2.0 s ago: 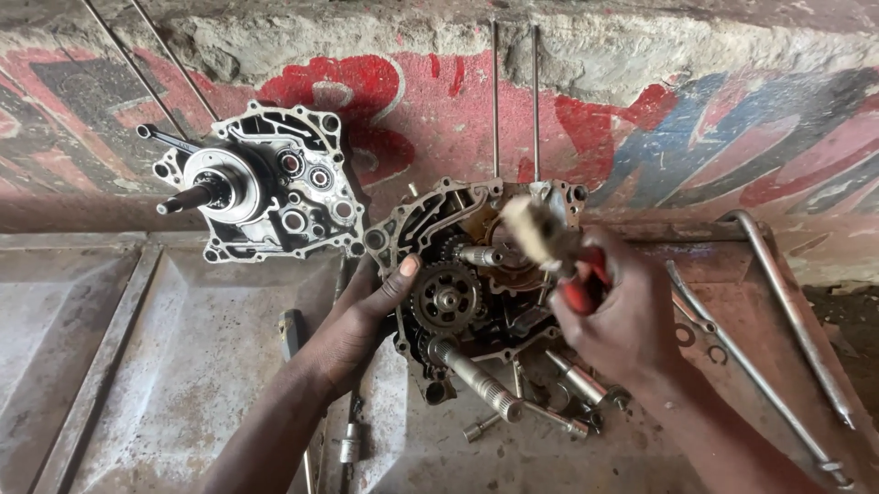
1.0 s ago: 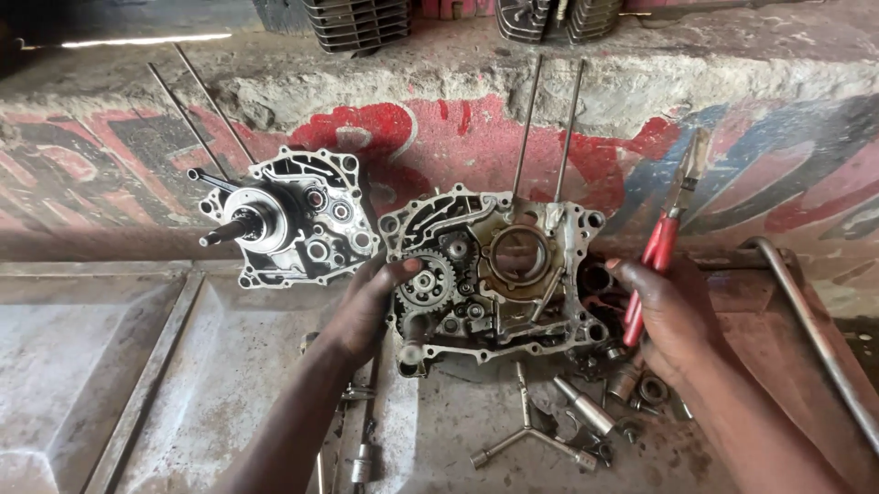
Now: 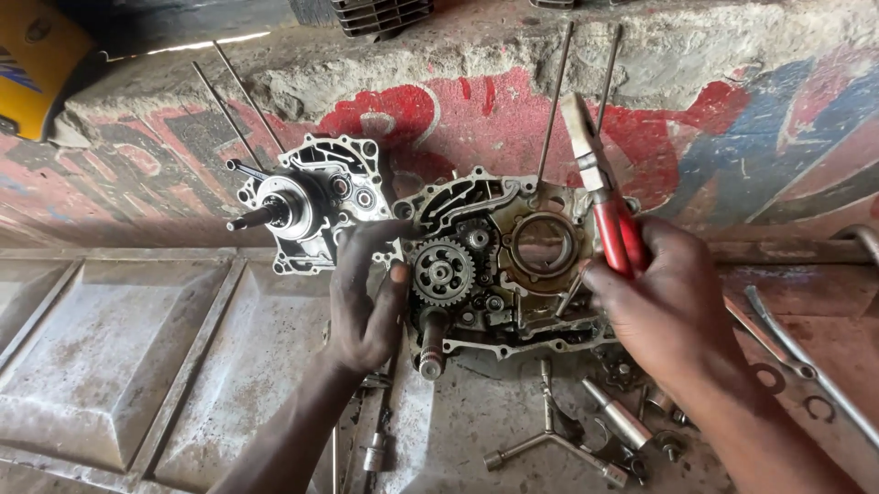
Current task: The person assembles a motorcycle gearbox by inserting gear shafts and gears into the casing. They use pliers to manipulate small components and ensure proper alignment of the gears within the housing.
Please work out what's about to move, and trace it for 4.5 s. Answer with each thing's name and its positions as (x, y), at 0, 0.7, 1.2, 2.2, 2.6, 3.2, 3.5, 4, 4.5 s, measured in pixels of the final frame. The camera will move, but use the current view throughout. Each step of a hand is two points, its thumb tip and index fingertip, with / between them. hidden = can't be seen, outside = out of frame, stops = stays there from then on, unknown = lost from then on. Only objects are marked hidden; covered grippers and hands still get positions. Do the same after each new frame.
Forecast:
red-handled pliers: (604, 195) (535, 275) (529, 278) (584, 237) (532, 243) (571, 229) (575, 226) (575, 229) (565, 230)
crankcase half with brown-stained bore: (505, 263) (522, 264) (524, 267) (522, 271) (514, 267) stops
left hand: (400, 271)/(412, 227) (434, 305)/(426, 210) (426, 289)/(423, 211) (474, 265)/(500, 212) (475, 249)/(515, 236) (509, 274)/(503, 225) (503, 252)/(511, 225) (504, 260)/(510, 224) (496, 249)/(513, 220)
right hand: (587, 274)/(594, 269) (508, 326)/(502, 305) (495, 335)/(494, 322) (549, 293)/(542, 273) (540, 310)/(538, 280) (578, 293)/(573, 276) (578, 288)/(577, 284) (583, 289)/(581, 285) (577, 293)/(602, 258)

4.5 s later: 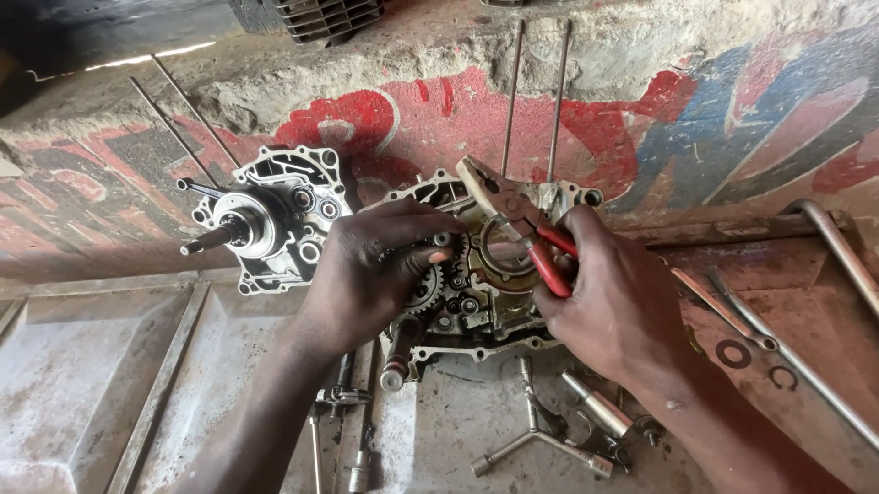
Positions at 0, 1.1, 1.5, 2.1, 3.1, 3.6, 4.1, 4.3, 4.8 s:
red-handled pliers: (525, 226) (477, 301) (445, 293) (428, 306) (551, 197) (481, 263) (449, 294) stops
left hand: (454, 253)/(469, 222) (375, 207)/(414, 162) (283, 161)/(379, 166) (334, 221)/(375, 231) (412, 295)/(404, 221) (400, 326)/(397, 215) (365, 306)/(390, 213) (365, 309)/(396, 222) (360, 306)/(388, 209)
right hand: (543, 288)/(563, 252) (505, 313)/(514, 285) (495, 333)/(491, 303) (465, 336)/(475, 298) (549, 255)/(566, 258) (496, 296)/(504, 266) (476, 328)/(494, 298) (479, 333)/(495, 299) (477, 321)/(493, 295)

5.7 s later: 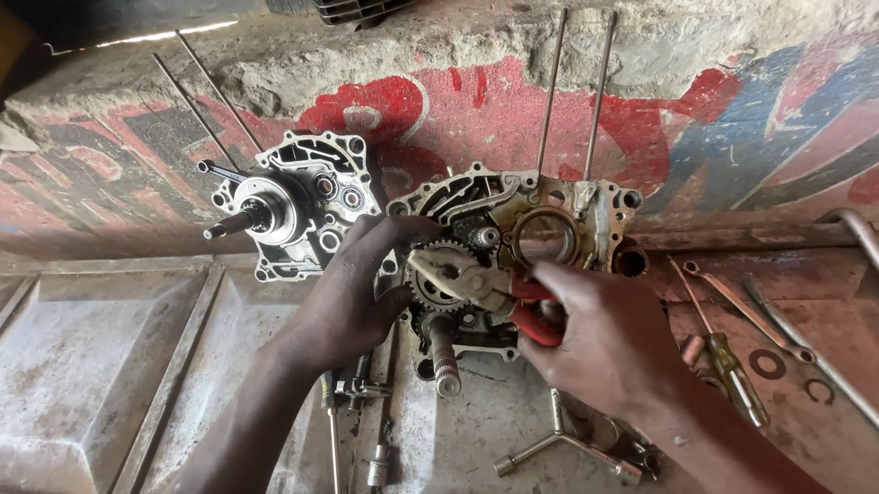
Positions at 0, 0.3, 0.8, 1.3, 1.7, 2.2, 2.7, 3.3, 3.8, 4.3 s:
red-handled pliers: (497, 291) (572, 216) (534, 239) (529, 246) (533, 240) (531, 241) (553, 225) (554, 206) (478, 287) (517, 301)
crankcase half with brown-stained bore: (511, 265) (513, 264) (511, 263) (513, 265) (512, 263) (510, 263) (517, 262) (508, 262) (502, 266) (491, 261)
left hand: (388, 298)/(431, 229) (401, 298)/(440, 219) (394, 297)/(443, 228) (465, 319)/(467, 227) (445, 289)/(454, 232) (434, 273)/(449, 242) (440, 265)/(455, 243) (392, 229)/(382, 232) (415, 244)/(444, 253) (400, 235)/(436, 253)
right hand: (517, 331)/(528, 300) (558, 277)/(580, 284) (549, 278)/(573, 291) (538, 300)/(552, 268) (541, 291)/(555, 267) (542, 288)/(557, 275) (549, 290)/(560, 257) (547, 270)/(564, 260) (501, 311)/(533, 304) (504, 315)/(526, 317)

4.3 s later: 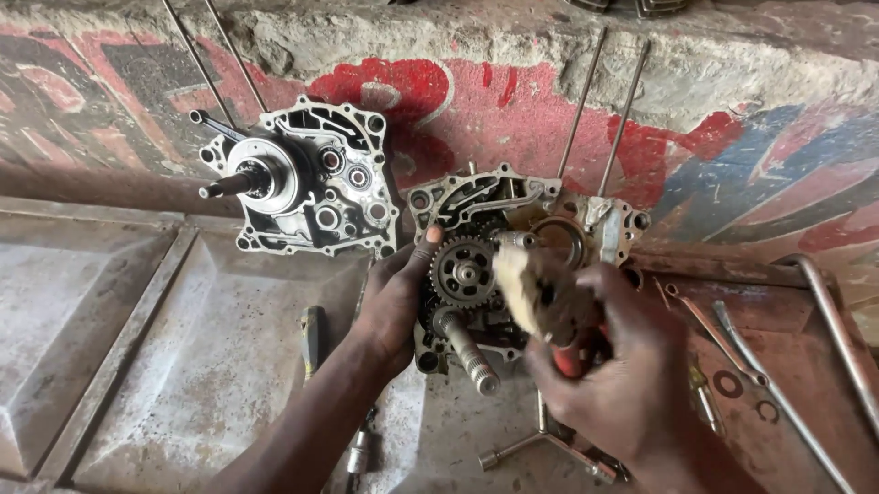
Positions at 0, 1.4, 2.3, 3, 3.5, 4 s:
red-handled pliers: (552, 313) (565, 261) (587, 264) (569, 226) hidden hidden
large perforated gear on shaft: (466, 273) (469, 276) hidden (465, 270) (482, 288) (494, 329)
splined shaft with small gears: (508, 239) (508, 243) (529, 243) (511, 239) (525, 251) (531, 281)
left hand: (438, 230)/(458, 252) (425, 230)/(419, 234) (524, 250)/(551, 223) (449, 216)/(446, 230) (456, 231)/(420, 245) (462, 261)/(465, 248)
right hand: (534, 325)/(562, 330) (559, 306)/(568, 284) (582, 296)/(614, 266) (537, 283)/(534, 223) (529, 272)/(542, 252) (560, 314)/(567, 305)

